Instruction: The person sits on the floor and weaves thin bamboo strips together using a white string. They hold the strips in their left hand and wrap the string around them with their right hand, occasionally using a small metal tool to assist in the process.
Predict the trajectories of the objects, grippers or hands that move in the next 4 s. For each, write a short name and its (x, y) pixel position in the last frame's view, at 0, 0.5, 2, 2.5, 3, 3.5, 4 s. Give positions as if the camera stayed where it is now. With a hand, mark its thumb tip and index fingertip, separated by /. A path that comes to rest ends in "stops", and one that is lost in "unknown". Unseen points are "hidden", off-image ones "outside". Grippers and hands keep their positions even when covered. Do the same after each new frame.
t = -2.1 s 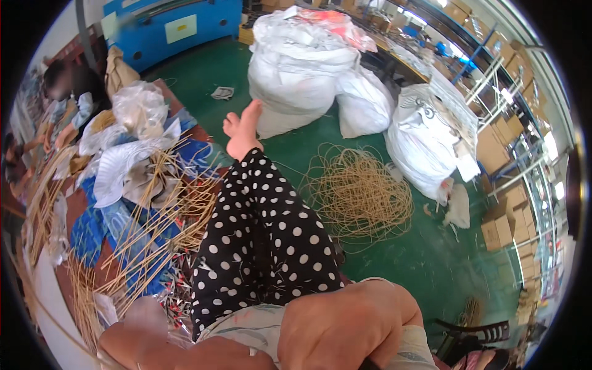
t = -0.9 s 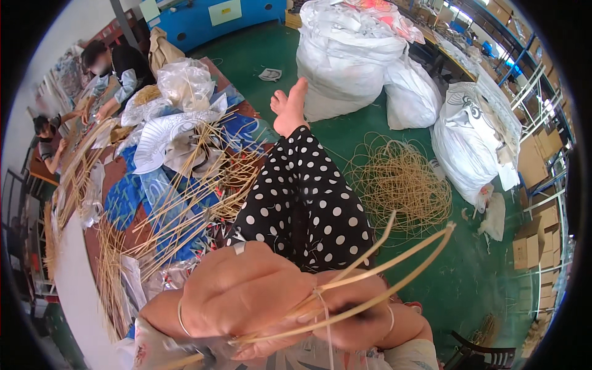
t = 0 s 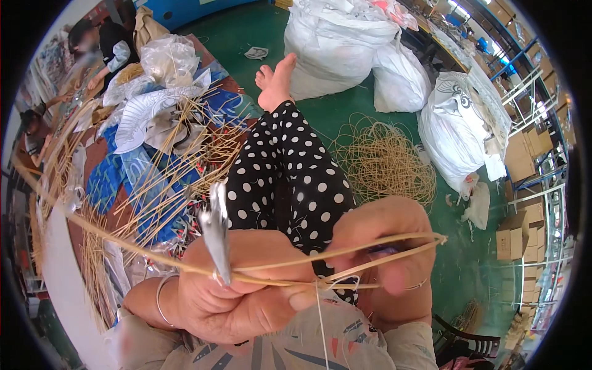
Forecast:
bamboo strip frame: (273, 277) (277, 314) (265, 269) (271, 278) (272, 278) (284, 299) (295, 296)
silver metal clip: (217, 236) (219, 310) (229, 222) (219, 241) (201, 273) (231, 305) (268, 324)
purple-handled thread snips: (388, 250) hidden (473, 228) (387, 260) (419, 339) (358, 318) (388, 286)
white string: (321, 319) (328, 326) (307, 320) (313, 321) (321, 316) (330, 327) (328, 317)
left hand: (318, 307)/(305, 294) (316, 305)/(309, 296) (300, 283)/(306, 280) (303, 291)/(303, 281) (297, 267)/(303, 261) (306, 281)/(310, 271) (304, 268)/(307, 250)
right hand: (371, 299)/(337, 244) (364, 283)/(366, 263) (439, 275)/(419, 229) (352, 294)/(337, 270) (360, 299)/(383, 282) (340, 275)/(342, 256) (329, 286)/(334, 277)

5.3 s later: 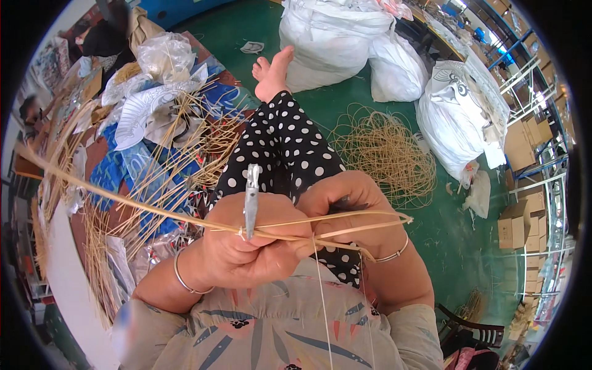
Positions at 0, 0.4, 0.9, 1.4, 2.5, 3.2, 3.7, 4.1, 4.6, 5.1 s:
bamboo strip frame: (278, 236) (276, 239) (219, 189) (289, 182) (262, 192) (326, 286) (263, 191) (273, 205) (280, 198) (267, 201)
silver metal clip: (251, 201) (253, 204) (104, 239) (239, 193) (214, 200) (211, 192) (209, 186) (207, 203) (225, 197) (298, 200)
purple-handled thread snips: (340, 207) (348, 213) (358, 222) (370, 232) (350, 283) (369, 335) (346, 252) (342, 203) (337, 192) (326, 171)
white string: (323, 296) (315, 298) hidden hidden (298, 215) (338, 325) (304, 266) (320, 267) (321, 265) hidden
left hand: (300, 241)/(312, 232) (295, 251)/(307, 236) (169, 206)/(181, 207) (293, 190)/(298, 186) (289, 186)/(289, 185) (313, 278)/(305, 259) (290, 191)/(294, 175) (304, 203)/(310, 184) (306, 189)/(313, 173) (310, 234)/(312, 234)
right hand: (322, 242)/(314, 233) (305, 243)/(308, 235) outside (314, 266)/(309, 259) (291, 279)/(303, 269) (323, 291)/(333, 293) (301, 226)/(320, 202) (313, 212)/(339, 184) (310, 200)/(331, 177) (302, 190)/(303, 169)

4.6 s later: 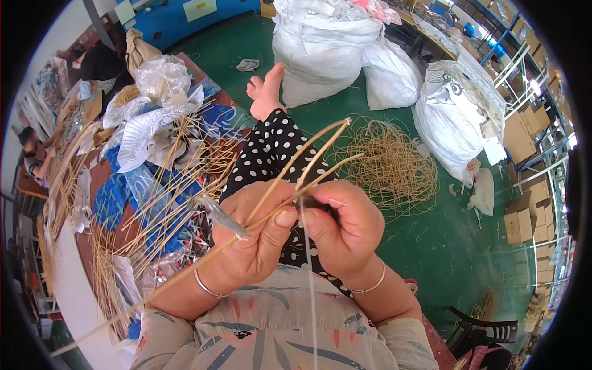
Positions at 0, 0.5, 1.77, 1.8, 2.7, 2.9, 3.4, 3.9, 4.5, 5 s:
bamboo strip frame: (268, 216) (261, 219) (76, 260) (73, 268) hidden hidden hidden hidden hidden hidden
bamboo strip frame: hidden hidden hidden hidden hidden hidden (181, 189) (210, 139) (243, 156) (250, 166)
silver metal clip: (222, 217) (292, 217) (225, 219) (225, 219) (225, 219) (225, 219) (225, 219) (225, 219) hidden hidden
silver metal clip: hidden hidden hidden hidden hidden hidden hidden (228, 141) (261, 172) (274, 184)
silver metal clip: hidden hidden hidden hidden hidden hidden hidden (246, 90) (311, 111) (334, 117)
purple-handled thread snips: (324, 208) (312, 188) hidden hidden hidden hidden hidden (301, 199) (360, 192) (370, 211)
white string: (311, 277) hidden hidden hidden (259, 298) (259, 298) (259, 298) (259, 298) hidden hidden
left hand: (292, 207)/(299, 191) (303, 249)/(306, 248) (83, 237)/(89, 247) (78, 238)/(84, 247) (184, 181)/(184, 180) (182, 179)/(182, 176) (182, 174)/(182, 175) (167, 178)/(165, 175) (153, 205)/(150, 197) (226, 221)/(199, 174)
right hand: (299, 217)/(317, 194) (290, 208)/(291, 188) (244, 222)/(241, 213) (250, 221)/(247, 213) (268, 252)/(270, 249) (269, 248)/(271, 247) (270, 245)/(273, 246) (292, 182)/(285, 180) (357, 173)/(348, 174) (379, 189)/(368, 197)

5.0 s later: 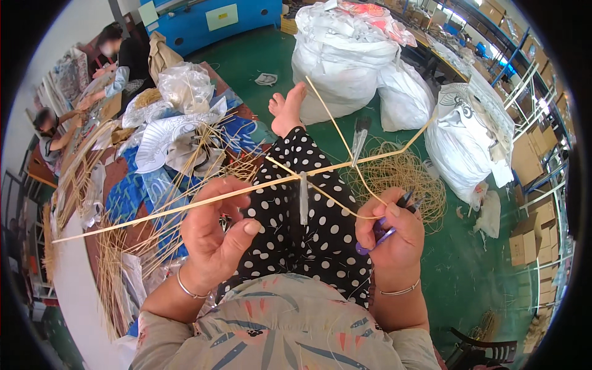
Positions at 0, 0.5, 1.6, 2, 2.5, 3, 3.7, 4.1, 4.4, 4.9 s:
bamboo strip frame: (282, 180) (280, 220) (292, 229) (298, 278) (280, 247) (296, 265) (263, 317) (286, 308) (289, 307) (303, 211)
silver metal clip: (303, 198) (306, 225) (314, 206) (338, 266) (299, 214) (319, 235) (327, 302) (334, 296) (335, 283) (318, 187)
silver metal clip: (359, 142) (328, 187) (346, 219) (349, 221) (353, 225) hidden hidden hidden hidden hidden
purple-handled thread snips: (386, 226) (383, 235) (354, 359) (336, 232) (447, 194) (353, 308) (333, 260) (307, 268) (309, 253) (351, 272)
white string: hidden hidden hidden (315, 322) (302, 305) (317, 313) (304, 357) (299, 358) (301, 352) (310, 280)
left hand: (258, 228)/(235, 183) (293, 226)/(287, 209) (307, 241)/(296, 233) (307, 291)/(314, 277) (294, 254)/(295, 242) (302, 263)/(304, 253) (293, 304)/(301, 297) (297, 303)/(315, 289) (302, 299)/(319, 285) (315, 214)/(311, 214)
right hand: (394, 206)/(384, 213) (399, 201)/(387, 219) (366, 367)/(345, 360) (320, 258)/(317, 259) (446, 159)/(426, 159) (323, 279)/(325, 271) (324, 291)/(326, 288) (304, 294)/(295, 296) (306, 270)/(299, 270) (319, 276)/(317, 273)

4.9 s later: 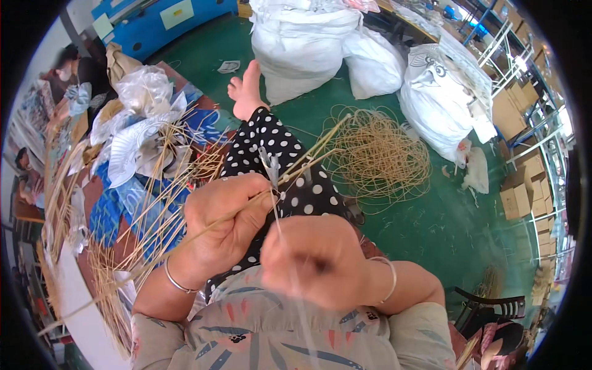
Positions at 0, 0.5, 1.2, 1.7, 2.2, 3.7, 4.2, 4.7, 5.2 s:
bamboo strip frame: (257, 199) (311, 302) (278, 279) (268, 239) (278, 206) (245, 231) (257, 242) (261, 239) (259, 235)
silver metal clip: (270, 168) (305, 332) (284, 268) (283, 205) (261, 193) (246, 187) (262, 193) (265, 190) (267, 188)
silver metal clip: hidden (362, 222) (343, 192) hidden hidden (316, 162) (328, 173) (316, 172) (315, 173)
purple-handled thread snips: (319, 265) (367, 351) (344, 279) (331, 244) (381, 306) (314, 263) (315, 224) (306, 218) (306, 209)
white string: (291, 268) (360, 323) (353, 292) (307, 285) (318, 274) (281, 289) (292, 293) (297, 294) (304, 291)
left hand: (271, 200)/(266, 201) (277, 318)/(270, 317) (275, 283)/(275, 267) (277, 235)/(285, 226) (261, 223)/(262, 221) (268, 233)/(256, 208) (280, 243)/(269, 217) (283, 239)/(272, 213) (280, 229)/(271, 210)
right hand: (280, 273)/(279, 269) (290, 300)/(309, 270) (292, 295)/(307, 277) (292, 222)/(296, 220) (265, 299)/(272, 294) (295, 282)/(287, 252) (294, 238)/(311, 202) (293, 232)/(305, 202) (297, 219)/(308, 196)

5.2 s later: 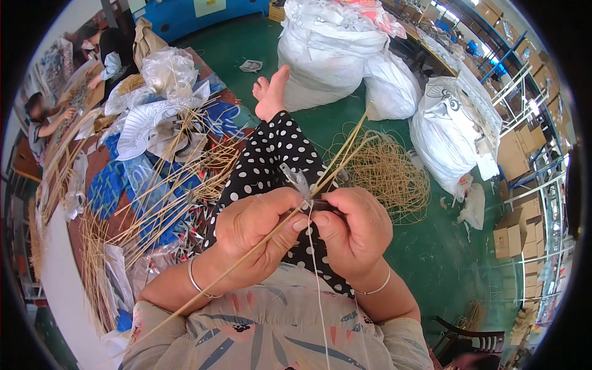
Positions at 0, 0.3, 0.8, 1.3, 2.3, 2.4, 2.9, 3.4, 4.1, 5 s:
bamboo strip frame: (282, 225) (248, 183) (255, 188) (264, 182) (245, 199) (242, 198) (217, 188) (224, 234) (106, 272) (274, 264)
silver metal clip: (297, 182) (258, 156) (252, 162) (248, 155) (204, 176) (201, 175) (174, 169) (183, 201) (243, 302) (191, 256)
silver metal clip: (342, 176) (326, 179) (318, 193) (314, 192) (293, 204) (291, 203) (279, 195) hidden hidden hidden
purple-handled thread snips: (328, 207) (390, 187) (340, 200) (333, 208) (321, 219) (318, 218) (304, 207) (306, 171) (387, 303) (353, 233)
white string: (317, 282) (384, 281) hidden hidden hidden hidden hidden hidden hidden (317, 290)
left hand: (303, 221)/(297, 203) (257, 188)/(263, 184) (247, 195)/(246, 184) (305, 205)/(300, 180) (277, 200)/(278, 195) (275, 203)/(275, 192) (245, 190)/(249, 185) (252, 256)/(259, 245) (284, 350)/(303, 320) (306, 256)/(298, 232)
right hand: (318, 216)/(333, 195) (366, 188)/(376, 166) (315, 208)/(305, 197) (299, 204)/(301, 195) (287, 224)/(287, 199) (285, 221)/(287, 202) (276, 213)/(274, 203) (278, 191)/(274, 191) (356, 291)/(336, 278) (315, 266)/(305, 258)

